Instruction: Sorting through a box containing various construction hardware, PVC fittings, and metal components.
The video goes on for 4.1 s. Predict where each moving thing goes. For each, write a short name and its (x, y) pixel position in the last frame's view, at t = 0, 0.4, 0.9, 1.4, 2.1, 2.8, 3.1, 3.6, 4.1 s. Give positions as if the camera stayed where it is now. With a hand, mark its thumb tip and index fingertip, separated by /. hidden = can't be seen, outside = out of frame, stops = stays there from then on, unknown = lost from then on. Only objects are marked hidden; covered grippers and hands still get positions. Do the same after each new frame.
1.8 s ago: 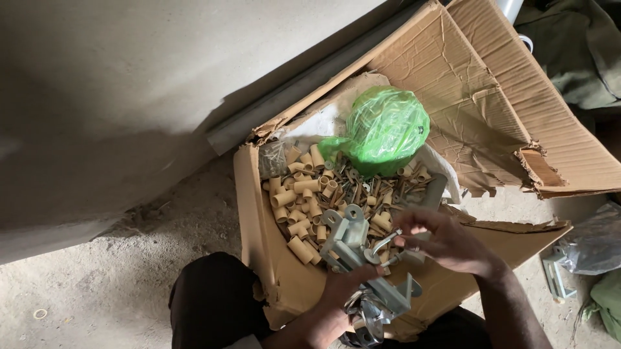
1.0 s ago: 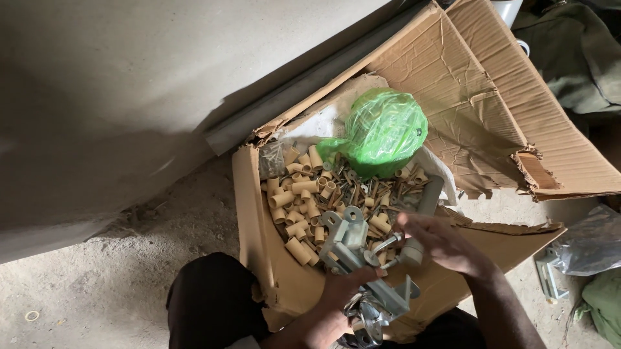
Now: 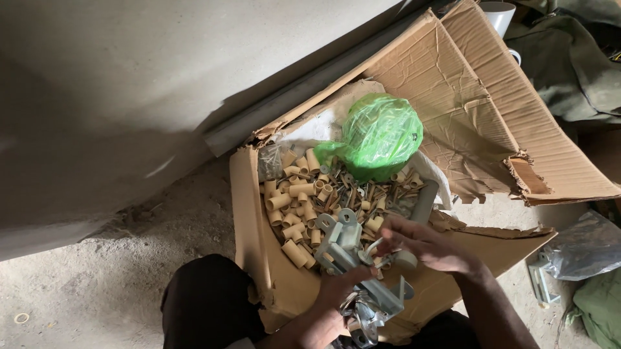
bunch of metal brackets and clamps: (361, 273) (362, 275) (358, 274) (360, 273) (356, 273) (376, 281) (356, 284) (336, 283) (329, 284)
left hand: (371, 271)/(368, 261) (372, 272)/(367, 263) (367, 268)/(359, 257) (372, 268)/(367, 260) (365, 266)/(375, 260) (382, 269)/(384, 267) (360, 275)/(360, 269) (333, 269)/(334, 266) (329, 268)/(326, 266)
right hand: (392, 235)/(383, 246) (398, 233)/(385, 255) (385, 255)/(372, 254) (401, 273)/(395, 271) (386, 275)/(373, 267) outside outside unknown

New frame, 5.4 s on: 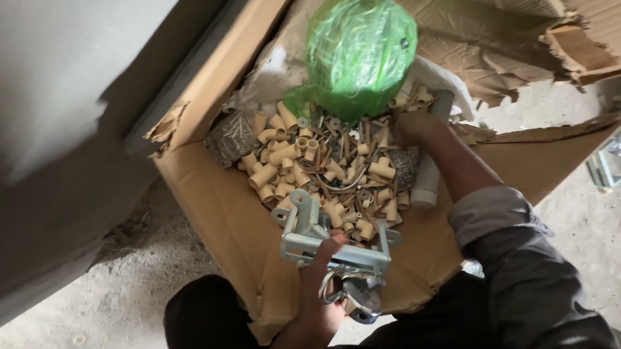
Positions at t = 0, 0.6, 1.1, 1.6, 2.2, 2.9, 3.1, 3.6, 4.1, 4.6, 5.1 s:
bunch of metal brackets and clamps: (338, 257) (329, 258) (335, 253) (326, 251) (326, 253) (330, 255) (330, 255) (326, 253) stops
left hand: (333, 245)/(340, 238) (324, 245)/(332, 240) (332, 238)/(338, 236) (321, 243)/(329, 233) (320, 243)/(328, 236) (321, 252)/(325, 235) (319, 252)/(326, 236) (316, 245)/(325, 235) (314, 247)/(323, 236) (317, 254)/(326, 240) (318, 246)/(324, 239)
right hand: (401, 140)/(403, 138) (397, 152)/(400, 146) (408, 160)/(410, 155) (404, 152)/(401, 135) (387, 127)/(393, 131) (398, 139)/(397, 137) (394, 138)/(394, 133) (394, 139)/(393, 139) (396, 134)/(396, 134) (396, 134)/(397, 132) (383, 126)/(381, 127)

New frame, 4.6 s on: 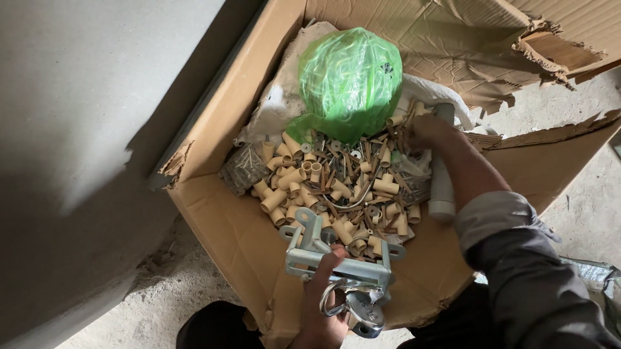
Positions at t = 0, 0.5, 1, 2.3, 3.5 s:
metal nail: hidden (397, 145) (376, 143) (376, 124) hidden
right hand: (411, 145)/(413, 142) (396, 138)/(394, 139) (370, 138)/(379, 148) (376, 108)/(372, 128) (354, 157)/(363, 162)

